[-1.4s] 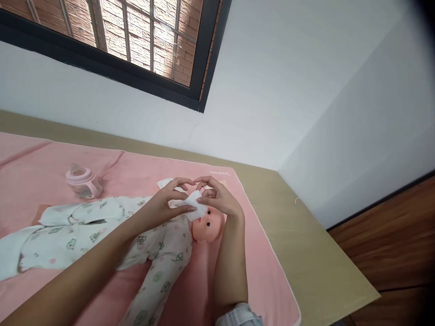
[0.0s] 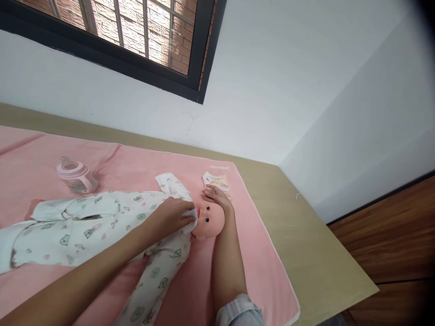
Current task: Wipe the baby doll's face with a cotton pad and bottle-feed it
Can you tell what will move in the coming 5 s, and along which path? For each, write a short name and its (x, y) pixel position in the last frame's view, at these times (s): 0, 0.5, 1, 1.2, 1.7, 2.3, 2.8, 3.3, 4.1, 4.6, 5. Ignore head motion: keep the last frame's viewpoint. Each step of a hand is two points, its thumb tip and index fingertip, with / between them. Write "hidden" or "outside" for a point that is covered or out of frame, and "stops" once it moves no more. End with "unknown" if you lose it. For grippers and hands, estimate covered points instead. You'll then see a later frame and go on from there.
white cotton pad: (192, 220) (191, 214) (193, 208) (194, 208) (196, 206) (198, 208) (197, 214) (196, 216) (196, 209) (199, 204) (200, 206)
left hand: (189, 215)/(183, 219) (185, 212)/(185, 216) (189, 207)/(195, 208) (190, 206)/(196, 209) (185, 205)/(198, 208) (185, 209)/(200, 211) (187, 214)/(196, 217) (189, 215)/(192, 217) (189, 209)/(193, 210) (190, 206)/(196, 209) (188, 207)/(200, 211)

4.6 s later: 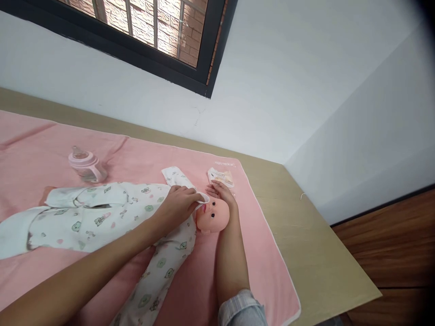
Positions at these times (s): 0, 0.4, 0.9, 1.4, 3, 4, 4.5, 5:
white cotton pad: (203, 199) (205, 200) (205, 201) (193, 186) (222, 177) stops
pink baby bottle: (87, 166) (87, 166) (87, 166) (87, 166) (87, 166) (87, 165) (114, 148) (185, 183)
clear bottle cap: hidden hidden hidden hidden hidden (232, 193) (238, 171) (212, 164)
left hand: (196, 201)/(202, 203) (194, 201)/(206, 206) (196, 203)/(206, 207) (185, 192)/(196, 193) (51, 141)/(48, 134) (100, 169)/(86, 159) (127, 152)/(108, 132) (186, 192)/(187, 162)
right hand: (214, 184)/(213, 181) (214, 184)/(213, 181) (213, 184)/(213, 182) (220, 178)/(216, 175) (230, 180)/(232, 172) (228, 198)/(231, 189) (233, 171)/(237, 161) (203, 172)/(209, 152)

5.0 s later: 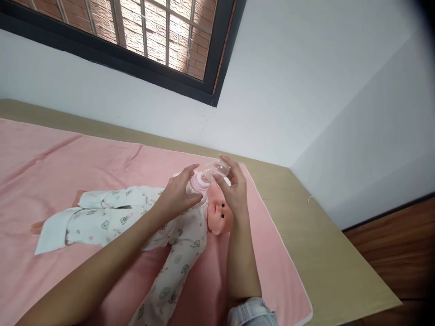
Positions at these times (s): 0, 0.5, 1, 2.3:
pink baby bottle: (198, 185) (197, 182) (228, 178) (248, 190)
clear bottle cap: (222, 168) (205, 172) (240, 169) (254, 183)
left hand: (199, 193)/(199, 167) (197, 193)/(194, 164) (205, 204)/(206, 179) (158, 287)/(163, 309)
right hand: (215, 174)/(219, 157) (191, 197)/(221, 150) (227, 180)/(262, 152) (262, 191)/(266, 187)

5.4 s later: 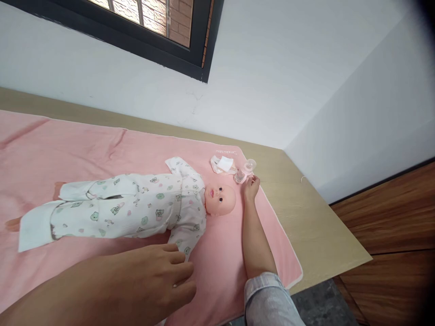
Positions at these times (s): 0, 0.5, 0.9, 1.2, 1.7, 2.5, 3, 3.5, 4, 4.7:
pink baby bottle: (245, 173) (245, 172) (246, 173) (252, 163) (209, 168) (196, 173) (152, 150) (121, 157) (123, 159) (124, 161)
clear bottle cap: (250, 166) (251, 166) (252, 166) (262, 156) (216, 152) (223, 165) (248, 169) (241, 181) (241, 181) hidden
right hand: (251, 179)/(253, 176) (242, 174)/(254, 168) (242, 173)/(256, 169) (247, 165)/(262, 159) (200, 179)/(216, 155) (211, 172)/(225, 153) (240, 169)/(252, 163) (237, 182)/(244, 176) (236, 182)/(246, 174) (242, 176)/(246, 173)

